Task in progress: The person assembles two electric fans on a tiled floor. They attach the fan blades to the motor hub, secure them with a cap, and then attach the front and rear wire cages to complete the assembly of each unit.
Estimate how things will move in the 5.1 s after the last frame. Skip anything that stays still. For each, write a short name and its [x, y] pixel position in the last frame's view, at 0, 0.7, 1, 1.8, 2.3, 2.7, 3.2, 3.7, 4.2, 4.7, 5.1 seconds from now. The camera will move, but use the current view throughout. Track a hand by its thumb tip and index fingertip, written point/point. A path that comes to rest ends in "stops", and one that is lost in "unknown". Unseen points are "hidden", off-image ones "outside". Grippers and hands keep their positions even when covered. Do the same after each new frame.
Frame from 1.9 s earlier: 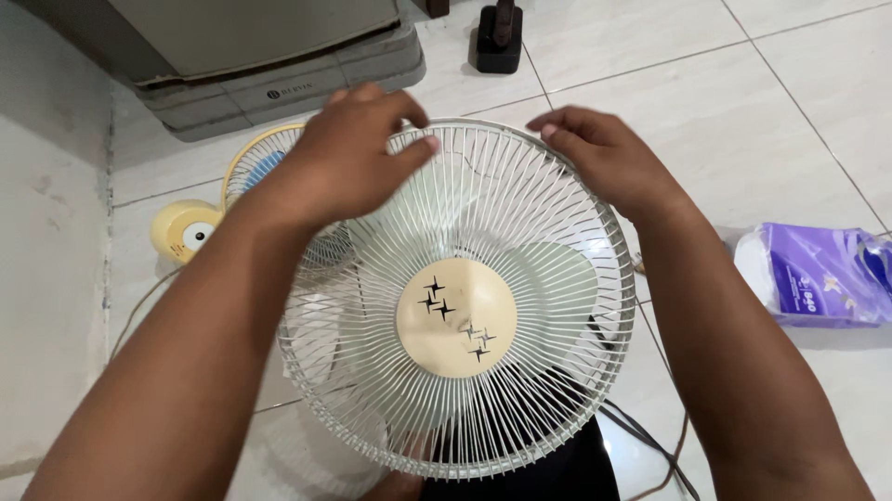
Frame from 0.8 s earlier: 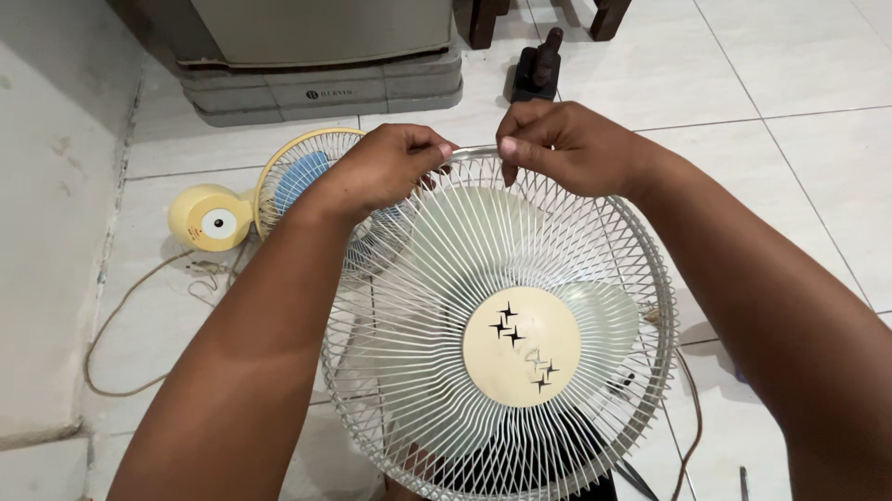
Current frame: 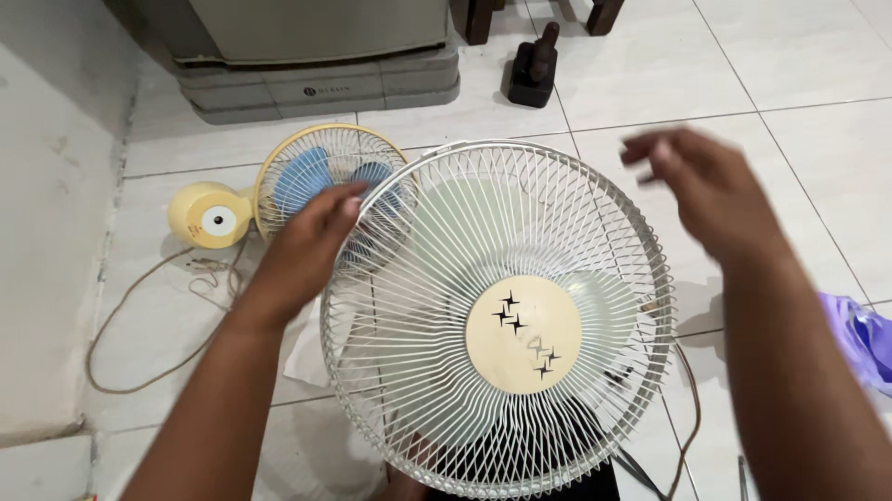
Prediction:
white fan with pale green blades: [499, 320] [517, 325] [511, 329] [513, 326] [503, 299] [528, 277] [506, 320] [477, 299] [510, 285] [729, 250] outside
black cable strip: [638, 473] [638, 473] [638, 473] [638, 473] [638, 473] [638, 473] [638, 473] [638, 473] [638, 473] [627, 431] [619, 402]
left hand: [355, 204]/[366, 188] [360, 256]/[377, 225] [288, 299]/[354, 246] [248, 330]/[318, 259] [368, 408]/[387, 364] [371, 403]/[379, 360] [374, 414]/[375, 374] [364, 431]/[357, 393] [400, 401]/[395, 373] [455, 401]/[453, 344] [665, 449]/[574, 362]
right hand: [654, 147]/[628, 144] [709, 218]/[640, 217] [744, 254]/[647, 237] [764, 272]/[677, 245] [576, 371]/[576, 346] [525, 312]/[532, 281] [520, 332]/[540, 281] [485, 389]/[499, 339] [487, 376]/[501, 334] [543, 347]/[565, 302] [809, 254]/[852, 199]

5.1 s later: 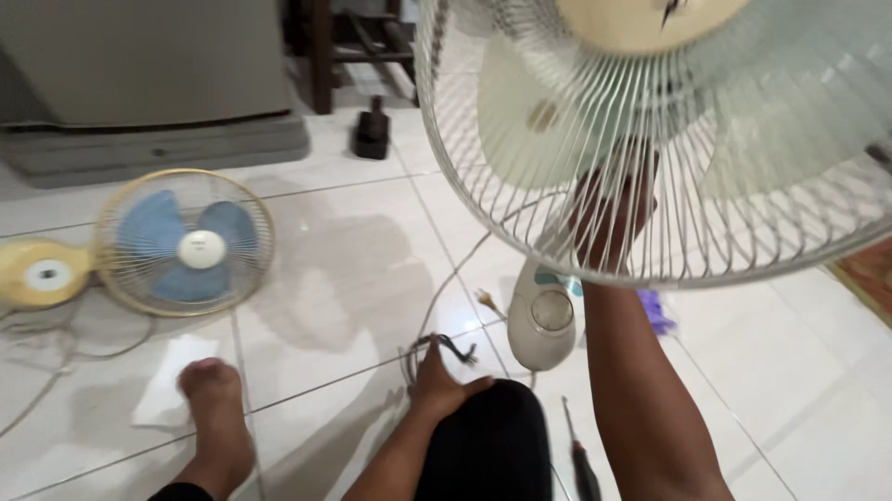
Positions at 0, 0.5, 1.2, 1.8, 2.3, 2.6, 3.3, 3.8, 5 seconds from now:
white fan with pale green blades: [634, 118] [662, 143] [703, 135] [635, 129] [629, 140] [632, 143] [610, 156] [606, 158] [599, 160]
black cable strip: [443, 344] [439, 333] [381, 173] [498, 146] [535, 145] [537, 134] stops
left hand: [492, 381]/[425, 330] [443, 287]/[411, 283] [467, 173]/[452, 174] [500, 140]/[502, 170] [519, 166]/[543, 198] [490, 228]/[479, 202] [537, 166]/[535, 138] [538, 187]/[540, 153] [501, 294]/[501, 295]
right hand: [522, 201]/[550, 166] [615, 170]/[644, 146] [621, 180]/[646, 166] [570, 190]/[587, 182] [588, 188]/[605, 179] [593, 195]/[608, 185] [591, 205]/[610, 198] [587, 202]/[605, 198] [522, 260]/[536, 256]

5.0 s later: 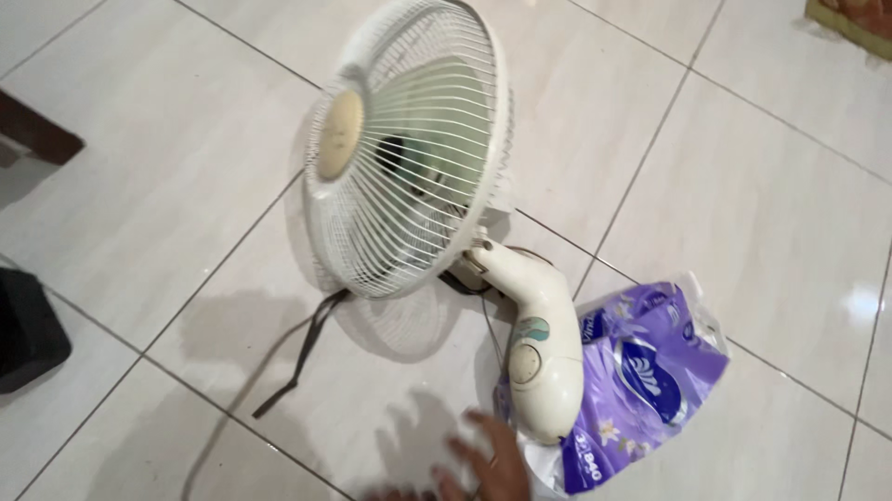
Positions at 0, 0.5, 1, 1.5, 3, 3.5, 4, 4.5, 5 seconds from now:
white fan with pale green blades: [439, 195] [439, 195] [430, 216] [444, 209] [471, 176] [467, 172] [463, 171] [459, 192] [477, 145]
purple Vinda tissue pack: [641, 379] [641, 379] [641, 379] [641, 379] [641, 379] [643, 375] [673, 388] [654, 374] [654, 374]
left hand: [432, 482]/[429, 468] [351, 345]/[305, 312] [297, 252]/[345, 235] [313, 239]/[360, 226] [376, 271]/[362, 257] [505, 431]/[509, 375] [562, 479]/[560, 442] [511, 436]/[505, 410] [456, 495]/[436, 452]
right hand: [435, 465]/[448, 436] [465, 459]/[478, 436] [515, 408]/[561, 365] [537, 399]/[578, 358] [558, 444]/[609, 388] [559, 423]/[611, 373] [552, 424]/[602, 384] [532, 427]/[574, 389] [537, 424]/[555, 378]

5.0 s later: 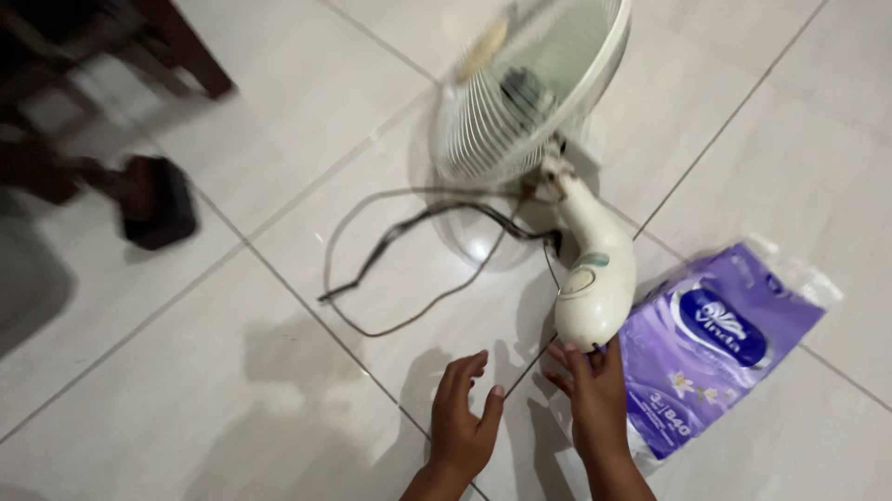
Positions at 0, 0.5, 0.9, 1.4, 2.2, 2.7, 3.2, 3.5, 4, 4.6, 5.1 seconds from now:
white fan with pale green blades: [546, 139] [518, 115] [518, 115] [518, 115] [518, 115] hidden hidden hidden hidden hidden hidden
left hand: [497, 389]/[485, 355] outside/[409, 498] outside unknown
right hand: [571, 345]/[591, 321] [530, 421]/[574, 380] outside/[509, 441] outside outside outside outside outside outside outside outside

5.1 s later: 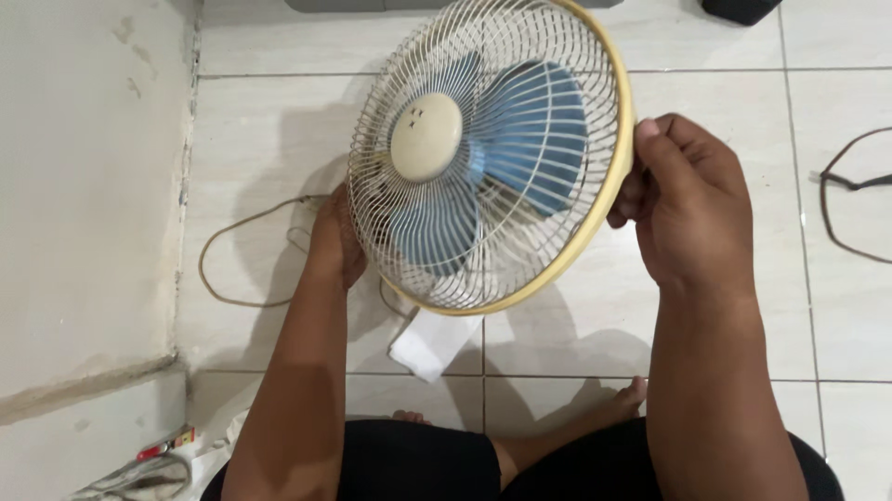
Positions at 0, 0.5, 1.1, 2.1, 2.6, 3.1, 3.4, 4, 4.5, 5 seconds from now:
yellow fan with blue blades: [485, 160] [486, 163] [580, 95] [484, 231] [537, 323] [525, 344] [515, 345] [518, 347] [531, 335] [551, 321]
left hand: [351, 180]/[373, 172] [356, 168]/[376, 162] [520, 220]/[476, 118] [337, 236]/[328, 182] [447, 295]/[452, 269] [454, 287]/[458, 271] [456, 290]/[453, 276] [445, 299]/[446, 286] [444, 295]/[443, 282] [472, 241]/[469, 232]
right hand: [647, 124]/[627, 157] [645, 146]/[621, 174] [650, 152]/[569, 147] [586, 265]/[623, 147] [615, 364]/[635, 258] [621, 383]/[602, 287] [612, 377]/[612, 292] [469, 325]/[475, 295] [474, 339]/[479, 316] [483, 334]/[491, 299]

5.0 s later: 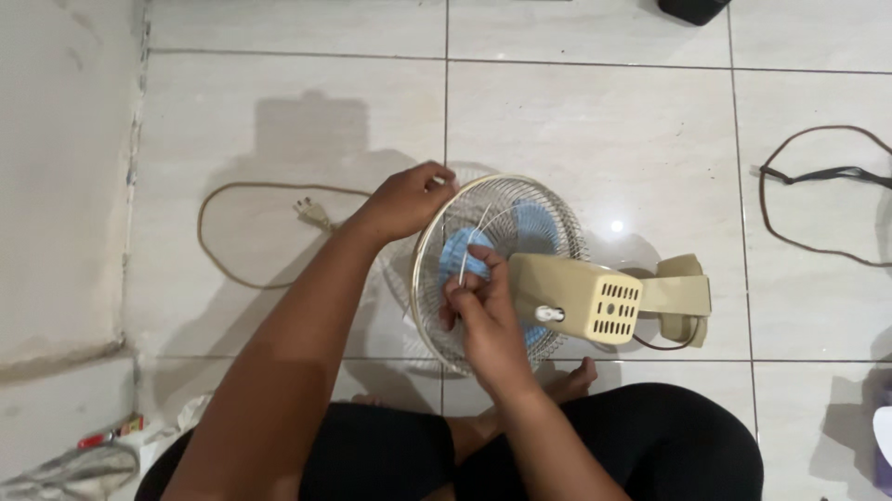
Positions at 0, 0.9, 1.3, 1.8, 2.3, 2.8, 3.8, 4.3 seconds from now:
yellow fan with blue blades: [537, 283] [558, 271] [569, 271] [572, 280] [568, 275] [562, 264] [553, 257] [549, 255]
left hand: [451, 188]/[449, 179] [460, 202]/[463, 189] [434, 216]/[431, 211] [442, 236]/[446, 228] [435, 229]/[440, 220] [401, 237]/[429, 218] [465, 342]/[432, 288] [464, 339]/[441, 288]
right hand: [455, 289]/[467, 253] [443, 274]/[453, 275] [484, 255]/[469, 264] [483, 258]/[469, 271] [477, 257]/[465, 274] [483, 247]/[471, 254] [501, 219]/[484, 215] [497, 218]/[480, 206]

